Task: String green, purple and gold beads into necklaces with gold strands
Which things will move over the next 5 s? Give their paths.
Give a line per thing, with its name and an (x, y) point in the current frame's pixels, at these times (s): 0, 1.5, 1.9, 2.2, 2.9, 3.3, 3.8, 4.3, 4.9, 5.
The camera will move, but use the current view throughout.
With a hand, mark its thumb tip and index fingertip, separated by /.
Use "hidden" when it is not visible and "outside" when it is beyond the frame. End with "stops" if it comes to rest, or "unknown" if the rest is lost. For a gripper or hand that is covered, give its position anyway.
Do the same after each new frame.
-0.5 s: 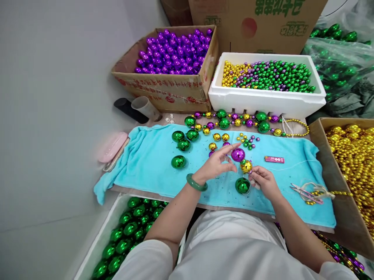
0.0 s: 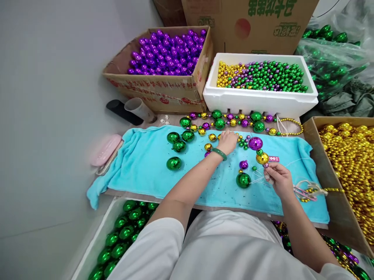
long beading needle with thread: (259, 152) (233, 155) (224, 147) (213, 139) (221, 158) (212, 162) (216, 159) (220, 160) (222, 160) (223, 159)
partly strung bead necklace: (243, 180) (243, 180) (231, 179) (230, 174) (224, 180) stops
medium purple bead: (255, 143) (228, 148) (222, 161) (225, 166) hidden hidden hidden hidden hidden hidden
medium gold bead: (262, 158) (239, 161) (219, 167) (219, 166) hidden hidden hidden hidden hidden hidden
large green bead: (174, 163) (174, 163) (174, 163) (174, 163) (173, 160) (186, 149) (191, 149) (195, 152) (195, 152) (199, 154)
left hand: (234, 139)/(237, 141) (223, 140)/(221, 138) (216, 132)/(214, 133) (200, 125)/(200, 126) (180, 158)/(177, 153) (184, 145)/(186, 145) (201, 153)/(190, 139) (211, 158)/(182, 138) (213, 160)/(183, 139) (214, 163)/(189, 140)
right hand: (266, 169)/(266, 168) (246, 170)/(248, 166) (240, 162)/(239, 154) (225, 159)/(224, 157) (232, 169)/(231, 168) (230, 174)/(230, 175) (230, 172)/(229, 172) (231, 170)/(231, 170) stops

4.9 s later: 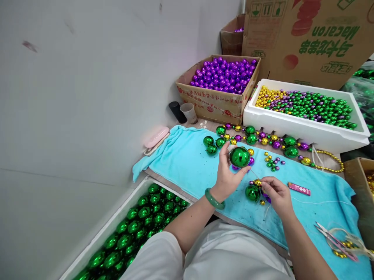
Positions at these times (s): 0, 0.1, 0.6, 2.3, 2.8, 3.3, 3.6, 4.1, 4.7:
long beading needle with thread: (252, 172) (254, 172) (248, 163) (242, 117) (234, 117) (226, 117) (255, 143) (288, 172) (287, 163)
partly strung bead necklace: (252, 193) (252, 193) (252, 193) (261, 189) (250, 185) (289, 171) (292, 170) (288, 170) (288, 170)
medium purple bead: hidden hidden hidden (242, 168) (222, 174) (258, 165) (260, 172) (255, 172) (255, 172)
medium gold bead: hidden hidden hidden (248, 173) (232, 181) (270, 169) (273, 170) (269, 170) (269, 170)
large green bead: (240, 157) (243, 160) (251, 169) (245, 162) (220, 164) (257, 165) (253, 170) (247, 178) (247, 178)
left hand: (252, 169)/(230, 144) (253, 172)/(235, 146) (249, 158)/(254, 160) (253, 130)/(258, 134) unknown
right hand: (262, 183)/(260, 183) (262, 183)/(260, 184) (256, 177)/(256, 177) (294, 195)/(286, 189) (339, 191)/(340, 193) (346, 190)/(343, 190) (306, 183)/(300, 179) (274, 187)/(270, 189) (288, 192)/(283, 190)

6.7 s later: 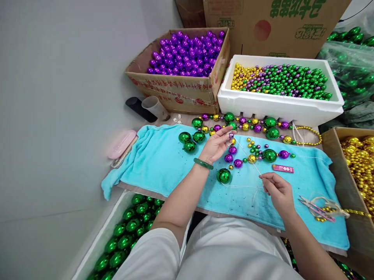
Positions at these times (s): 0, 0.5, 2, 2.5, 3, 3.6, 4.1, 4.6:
small purple bead: (231, 136) (232, 139) (263, 169) stops
medium gold bead: hidden hidden (239, 131) (240, 132) (244, 137) stops
left hand: (230, 136)/(232, 128) (233, 139)/(234, 128) (240, 127)/(239, 126) (239, 130)/(239, 126) (248, 141)/(241, 117) (249, 142)/(244, 119) (248, 145)/(245, 119) (250, 144)/(248, 121)

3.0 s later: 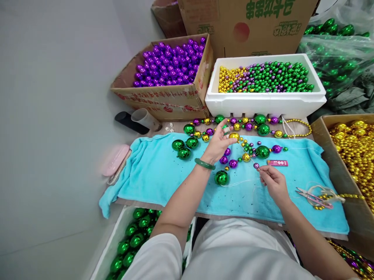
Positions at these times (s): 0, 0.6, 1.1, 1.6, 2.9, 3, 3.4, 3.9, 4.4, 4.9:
long beading needle with thread: (247, 153) (248, 154) (248, 153) (247, 155) (251, 155) (250, 155) (250, 155) (249, 156) (252, 152) (255, 157)
small purple bead: (257, 166) (258, 165) (257, 165) (256, 166) (258, 166) (258, 165) (257, 164) (255, 165) (259, 162) (264, 170)
medium gold bead: (234, 138) (235, 138) (235, 139) (235, 139) (241, 142) (241, 141) (240, 141) (238, 141) (254, 154) (259, 162)
left hand: (237, 141)/(229, 119) (238, 143)/(231, 120) (237, 145)/(232, 120) (239, 144)/(235, 121) (244, 148)/(244, 135) (245, 149)/(244, 135) (243, 147)/(243, 134) (242, 148)/(237, 134) (248, 158)/(251, 150) (246, 152)/(247, 151)

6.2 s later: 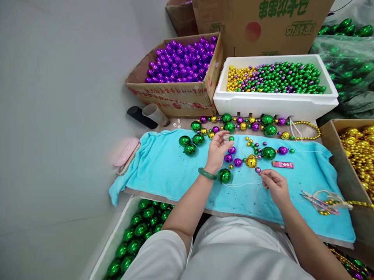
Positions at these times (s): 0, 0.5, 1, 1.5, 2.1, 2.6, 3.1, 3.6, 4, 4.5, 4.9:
long beading needle with thread: (246, 156) (256, 152) (235, 164) (235, 164) (235, 163) (236, 163) (252, 159) (257, 152) (249, 154) (251, 153) (251, 156)
small purple bead: (258, 170) (264, 167) (251, 174) (250, 175) (252, 174) (250, 174) (260, 171) (267, 167) (262, 168) (262, 168) (261, 171)
medium gold bead: (251, 161) (259, 158) (243, 168) (242, 169) (244, 168) (242, 168) (256, 165) (262, 160) (255, 161) stops
small green bead: (231, 138) (255, 152) (237, 164) (235, 164) (236, 163) (235, 163) (246, 158) (257, 153) (250, 154) (251, 153) (251, 156)
medium purple bead: (213, 156) (213, 156) (213, 152) (214, 152) (213, 150) (224, 157) (248, 153) (253, 144) (243, 146) stops
small gold bead: hidden hidden hidden hidden hidden hidden hidden (245, 132) (236, 133) (236, 134) (241, 140)
left hand: (234, 144)/(229, 134) (216, 148)/(215, 145) (216, 154)/(215, 147) (218, 155)/(216, 145) (218, 154)/(215, 143) (222, 156)/(221, 147) (240, 142)/(247, 139) (244, 132)/(248, 131) (234, 131)/(237, 131) (235, 134)/(235, 132) (242, 141)/(240, 138)
right hand: (261, 176)/(260, 177) (266, 171)/(265, 171) (255, 178)/(254, 181) (253, 179)/(253, 181) (255, 178)/(254, 181) (253, 177)/(253, 179) (261, 174)/(262, 174) (269, 170)/(269, 172) (265, 171)/(265, 173) (265, 173)/(265, 175) (262, 175)/(263, 170)

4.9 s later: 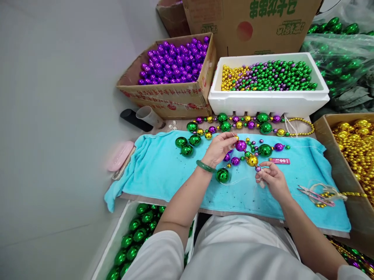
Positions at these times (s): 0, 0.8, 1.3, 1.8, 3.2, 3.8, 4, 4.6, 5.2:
long beading needle with thread: (247, 154) (241, 147) hidden hidden (237, 165) (229, 166) (231, 166) (238, 169) (241, 169)
medium gold bead: (252, 160) hidden hidden hidden (213, 166) (213, 166) (213, 166) hidden hidden
medium purple bead: (241, 145) (248, 172) (241, 183) hidden (207, 174) (207, 174) (207, 174) (207, 174) hidden
small gold bead: (236, 138) (253, 167) (245, 181) hidden (215, 179) (215, 179) (215, 179) hidden hidden
large green bead: (186, 150) (186, 150) (186, 150) (186, 150) (192, 153) (199, 157) (200, 158) (215, 163) (220, 161)
left hand: (237, 139)/(235, 136) (229, 129)/(229, 122) (256, 182)/(254, 185) (223, 183)/(229, 183) (190, 155)/(193, 151) (196, 161)/(197, 150) (200, 163)/(198, 149) (221, 175)/(212, 154) (225, 174)/(216, 153)
right hand: (259, 172)/(260, 167) (255, 167)/(254, 167) (310, 161)/(308, 158) (350, 151)/(352, 153) (255, 177)/(253, 175) (251, 178)/(249, 178) (252, 177)/(250, 179) (252, 175)/(250, 176) (252, 174)/(251, 175)

